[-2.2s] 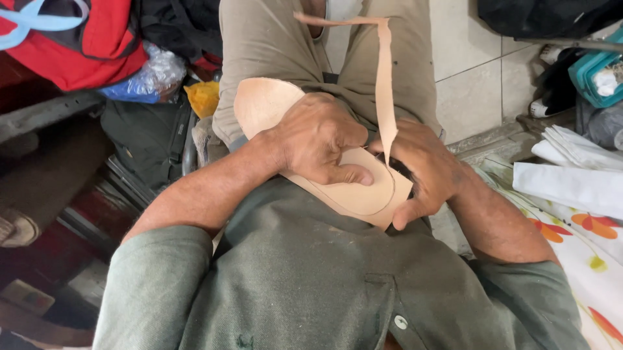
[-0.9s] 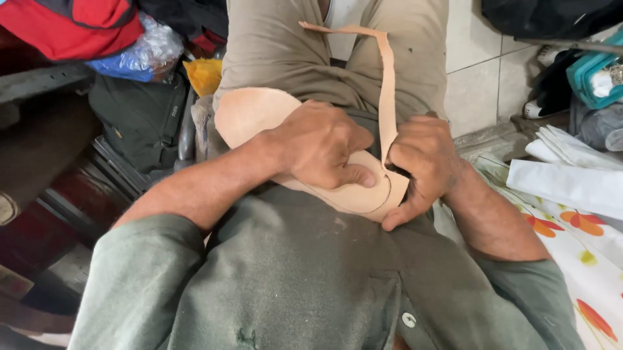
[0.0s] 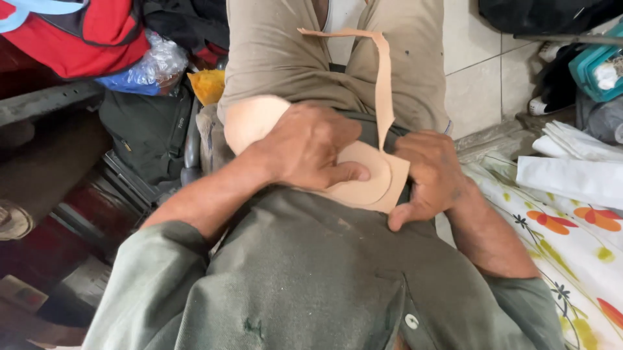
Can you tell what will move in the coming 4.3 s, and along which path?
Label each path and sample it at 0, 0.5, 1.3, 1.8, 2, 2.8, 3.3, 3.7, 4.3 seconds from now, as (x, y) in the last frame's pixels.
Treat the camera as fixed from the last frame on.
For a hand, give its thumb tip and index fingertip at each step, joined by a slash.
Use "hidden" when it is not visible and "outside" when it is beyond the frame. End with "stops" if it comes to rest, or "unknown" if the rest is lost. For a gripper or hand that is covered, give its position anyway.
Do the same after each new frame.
tan leather sole piece: (316, 160) (317, 154) (323, 139) (367, 102) (366, 99) (349, 72) outside outside (383, 27)
left hand: (370, 181)/(336, 152) (375, 143)/(339, 132) (372, 117)/(348, 110) (426, 71)/(428, 44) (434, 70)/(429, 47) outside outside outside outside
right hand: (392, 230)/(402, 176) (363, 201)/(396, 145) (372, 179)/(402, 140) (424, 148)/(466, 81) (416, 136)/(451, 64) (409, 84)/(434, 76) outside outside outside

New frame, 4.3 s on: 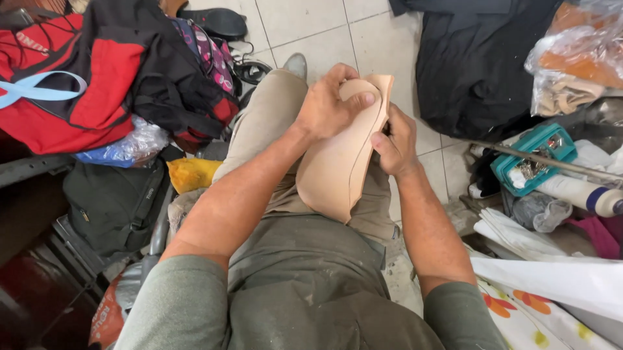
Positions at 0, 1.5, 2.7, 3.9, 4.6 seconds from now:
tan leather sole piece: (345, 151) (331, 206) (334, 200) (329, 204) (332, 188)
left hand: (368, 96)/(359, 81) (348, 171)/(338, 158) (346, 173)/(354, 168) (347, 164)/(346, 168) (354, 144)/(353, 151)
right hand: (375, 137)/(375, 124) (327, 238)/(352, 217) (368, 179)/(362, 187) (331, 238)/(349, 202) (336, 213)/(363, 211)

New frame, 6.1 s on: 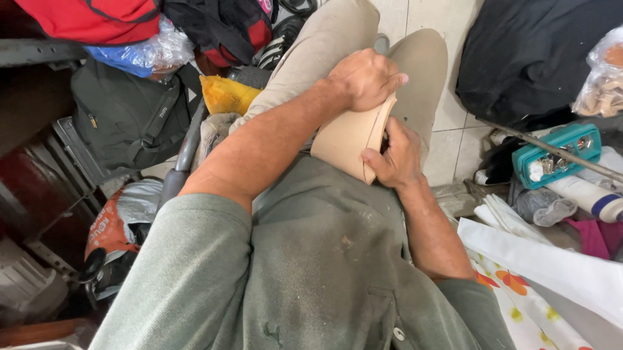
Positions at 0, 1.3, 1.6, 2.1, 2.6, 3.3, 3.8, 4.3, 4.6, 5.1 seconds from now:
tan leather sole piece: (358, 128) (358, 130) (357, 130) (363, 126) (361, 138) (368, 138) (367, 137) (365, 143) (363, 140) (367, 130)
left hand: (405, 75)/(381, 91) (402, 73)/(383, 88) (400, 73)/(383, 88) (402, 109)/(369, 98) (395, 134)/(381, 130) (422, 117)/(382, 112) (420, 102)/(383, 107) (415, 98)/(382, 103) (413, 96)/(385, 103) (416, 81)/(389, 93)
right hand: (365, 150)/(380, 137) (383, 126)/(383, 146) (380, 137)/(379, 155) (387, 141)/(380, 157) (385, 146)/(379, 151) (400, 135)/(400, 148) (401, 159)/(379, 126) (368, 178)/(375, 152) (367, 168)/(379, 166) (392, 129)/(386, 144)

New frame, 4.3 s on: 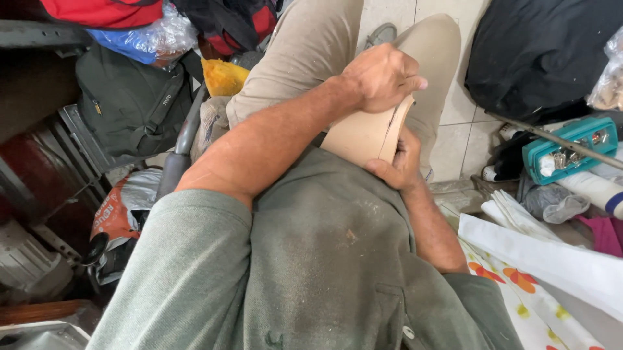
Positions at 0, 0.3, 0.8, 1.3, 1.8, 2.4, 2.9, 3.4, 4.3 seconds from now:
tan leather sole piece: (370, 126) (368, 124) (372, 115) (369, 118) (366, 119) (371, 93) (369, 95) (370, 88) (367, 101)
left hand: (424, 80)/(389, 86) (421, 78)/(392, 86) (425, 62)/(396, 76) (413, 65)/(392, 81) (410, 69)/(389, 79) (421, 30)/(385, 53) (412, 79)/(402, 61) (423, 55)/(413, 51) (416, 67)/(393, 67)
right hand: (372, 162)/(380, 137) (372, 152)/(384, 151) (399, 113)/(392, 129) (392, 138)/(376, 113) (362, 157)/(379, 135) (372, 142)/(394, 125) (393, 136)/(395, 77) (398, 119)/(384, 77) (361, 131)/(379, 118)

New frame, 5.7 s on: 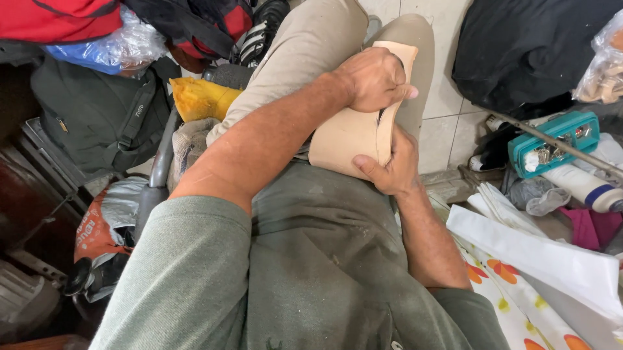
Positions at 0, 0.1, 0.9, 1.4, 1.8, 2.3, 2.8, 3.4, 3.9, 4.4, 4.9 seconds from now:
dark-handled cutting knife: hidden hidden hidden hidden hidden hidden (394, 157) (395, 170) (392, 172) hidden hidden
left hand: (416, 90)/(376, 91) (415, 89)/(377, 92) (425, 88)/(383, 83) (422, 84)/(381, 84) (423, 86)/(382, 86) (425, 108)/(384, 100) (424, 113)/(384, 111) (429, 100)/(387, 106) (428, 96)/(387, 100) (437, 94)/(396, 103) (432, 97)/(396, 97)
right hand: (357, 155)/(372, 133) (357, 157)/(375, 144) (391, 164)/(385, 137) (363, 171)/(373, 129) (356, 167)/(373, 146) (356, 161)/(369, 145) (364, 170)/(374, 144) (374, 179)/(374, 143) (374, 183)/(400, 180) (384, 169)/(387, 145) (364, 174)/(387, 157)

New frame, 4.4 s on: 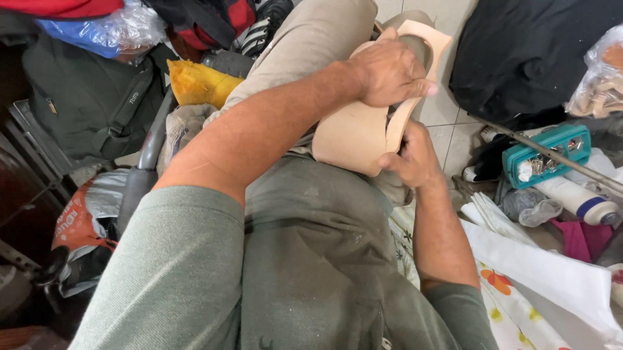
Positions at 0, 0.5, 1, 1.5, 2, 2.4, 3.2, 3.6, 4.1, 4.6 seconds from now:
tan leather sole piece: (362, 121) (360, 120) (367, 106) (359, 115) (358, 119) (363, 121) (355, 125) stops
left hand: (439, 88)/(397, 97) (433, 93)/(396, 93) (447, 77)/(407, 80) (423, 104)/(397, 88) (430, 91)/(391, 94) (430, 91)/(393, 92) (427, 103)/(391, 105) (430, 98)/(389, 101) (427, 97)/(399, 97) (426, 100)/(397, 103)
right hand: (383, 159)/(386, 139) (362, 167)/(385, 151) (367, 146)/(379, 127) (361, 141)/(381, 131) (366, 167)/(375, 132) (367, 163)/(394, 161) (366, 163)/(382, 149) (368, 164)/(392, 165) (366, 162)/(394, 154) (363, 166)/(388, 156)

